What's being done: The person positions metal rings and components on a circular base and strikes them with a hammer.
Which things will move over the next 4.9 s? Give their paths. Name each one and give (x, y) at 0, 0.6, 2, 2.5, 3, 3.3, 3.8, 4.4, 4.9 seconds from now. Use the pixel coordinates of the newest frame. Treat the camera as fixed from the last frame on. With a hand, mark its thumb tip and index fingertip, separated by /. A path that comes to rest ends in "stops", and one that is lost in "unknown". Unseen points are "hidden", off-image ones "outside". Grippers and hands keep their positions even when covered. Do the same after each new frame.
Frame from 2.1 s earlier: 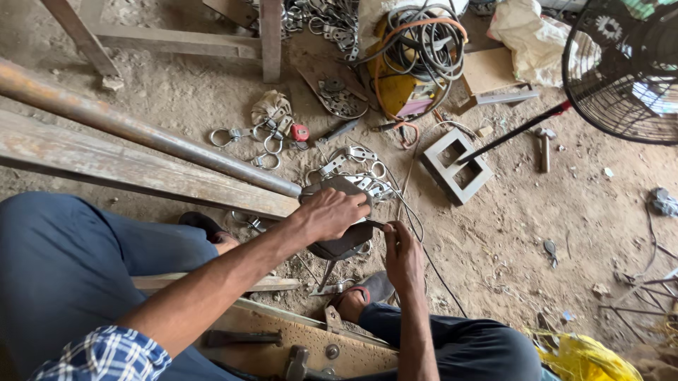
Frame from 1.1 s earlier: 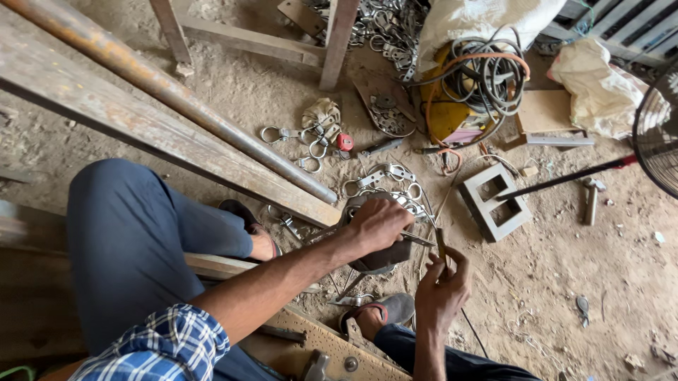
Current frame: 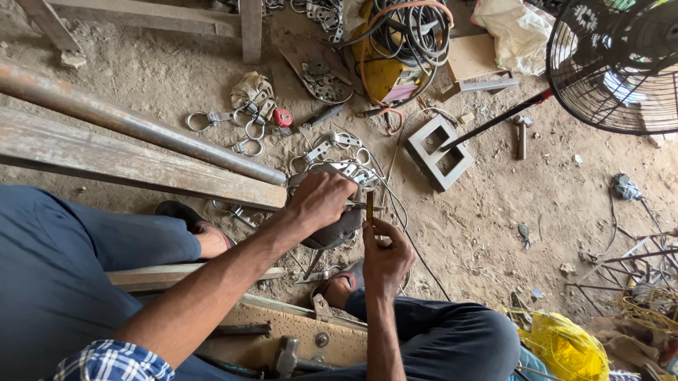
small flat brown metal file: (370, 210) (369, 210) (369, 208) (371, 209) (371, 205) (371, 204) (371, 209) (404, 215) (379, 210)
left hand: (341, 191)/(343, 191) (341, 192)/(343, 193) (340, 192)/(344, 193) (343, 194)/(345, 193) (343, 194)/(343, 194) (344, 193)/(346, 192) (347, 189)/(353, 182) (343, 203)/(347, 195) (341, 199)/(339, 198)
right hand: (369, 227)/(375, 222) (368, 225)/(373, 218) (370, 223)/(373, 218) (370, 225)/(376, 219) (372, 221)/(378, 217) (372, 221)/(377, 216) (373, 224)/(379, 218) (398, 229)/(398, 227) (374, 222)/(376, 219)

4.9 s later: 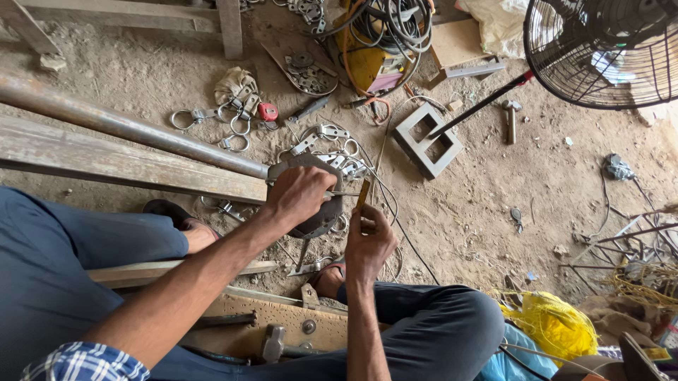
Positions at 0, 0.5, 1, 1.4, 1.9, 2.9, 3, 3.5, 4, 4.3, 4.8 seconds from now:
small flat brown metal file: (362, 197) (351, 190) (347, 190) (346, 205) (350, 192) stops
right hand: (357, 209)/(359, 206) (347, 205)/(349, 200) (344, 202)/(348, 198) (345, 220)/(345, 218) (348, 208)/(351, 202) stops

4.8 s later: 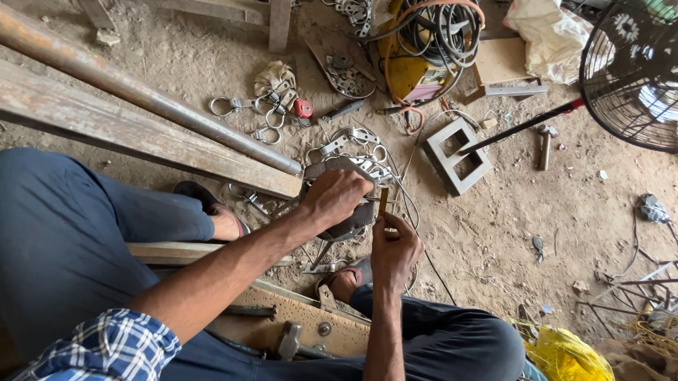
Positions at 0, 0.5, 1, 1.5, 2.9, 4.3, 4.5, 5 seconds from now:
small flat brown metal file: (382, 204) (381, 205) (382, 202) (382, 205) (406, 220) hidden hidden hidden
steel ring clamp with perforated strap: (370, 199) (368, 200) (369, 200) (368, 200) (357, 207) stops
left hand: (355, 186)/(360, 191) (358, 186)/(361, 191) (358, 187)/(361, 191) (355, 189)/(361, 190) (347, 208)/(357, 201) (358, 204)/(360, 184) (351, 200)/(362, 184) (351, 197)/(359, 177)
right hand: (381, 219)/(384, 213) (381, 220)/(384, 214) (382, 219)/(384, 214) (382, 218)/(384, 212) (417, 220)/(394, 218) (381, 222)/(389, 208) stops

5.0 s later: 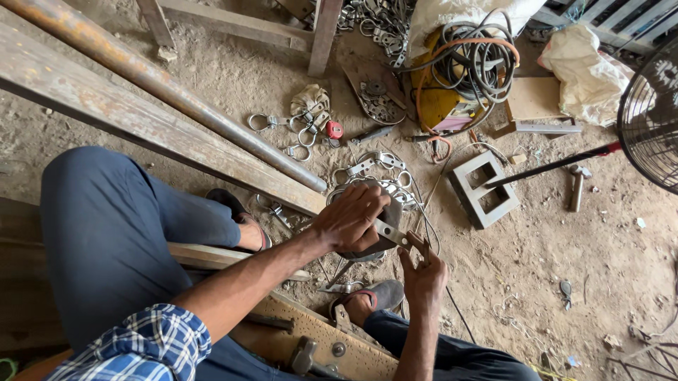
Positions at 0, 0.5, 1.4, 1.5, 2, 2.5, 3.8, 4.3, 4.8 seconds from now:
steel ring clamp with perforated strap: (382, 228) (383, 230) (382, 230) (383, 229) (377, 227) (382, 230) (375, 222) (369, 213) (366, 212)
small grey rectangular block: hidden hidden hidden hidden (362, 222) (366, 222) (357, 223) (375, 225) (376, 229)
left hand: (374, 221)/(384, 202) (373, 219)/(385, 203) (372, 227)/(377, 209) (373, 229)/(376, 208) (357, 246)/(379, 205) (368, 244)/(386, 202) (359, 245)/(364, 223) (381, 245)/(384, 228) (375, 246)/(382, 232)

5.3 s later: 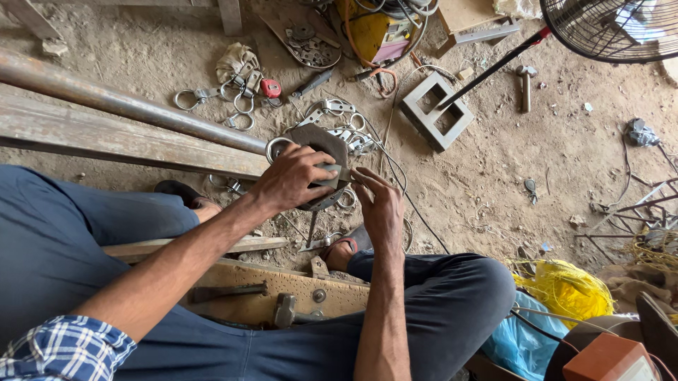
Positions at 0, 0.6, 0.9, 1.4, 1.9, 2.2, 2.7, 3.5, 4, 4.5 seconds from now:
small flat brown metal file: hidden hidden hidden hidden hidden hidden (375, 186) (378, 186) (377, 186) (387, 173)
right hand: (353, 184)/(354, 172) (351, 185)/(353, 171) (351, 184)/(352, 171) (351, 183)/(350, 169) (353, 181)/(357, 174) (355, 183)/(356, 174) (354, 180)/(357, 166) (355, 180)/(358, 166) (355, 181)/(358, 166) (382, 173)/(384, 160)

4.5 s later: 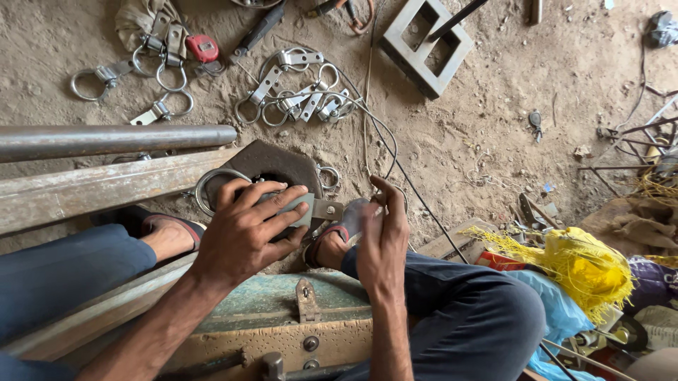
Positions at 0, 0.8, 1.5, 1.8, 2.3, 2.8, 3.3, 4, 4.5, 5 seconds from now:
small flat brown metal file: (379, 199) (324, 214) (316, 214) (353, 212) (336, 213) (318, 213) (319, 219) (316, 214) (319, 205) (320, 214)
right hand: (373, 201)/(373, 179) (317, 227)/(326, 215) (312, 229)/(316, 214) (349, 220)/(355, 213) (336, 226)/(339, 221) (315, 225)/(317, 225) (313, 226)/(317, 224) (313, 226)/(316, 226) (314, 218)/(314, 223) (315, 216)/(317, 227)

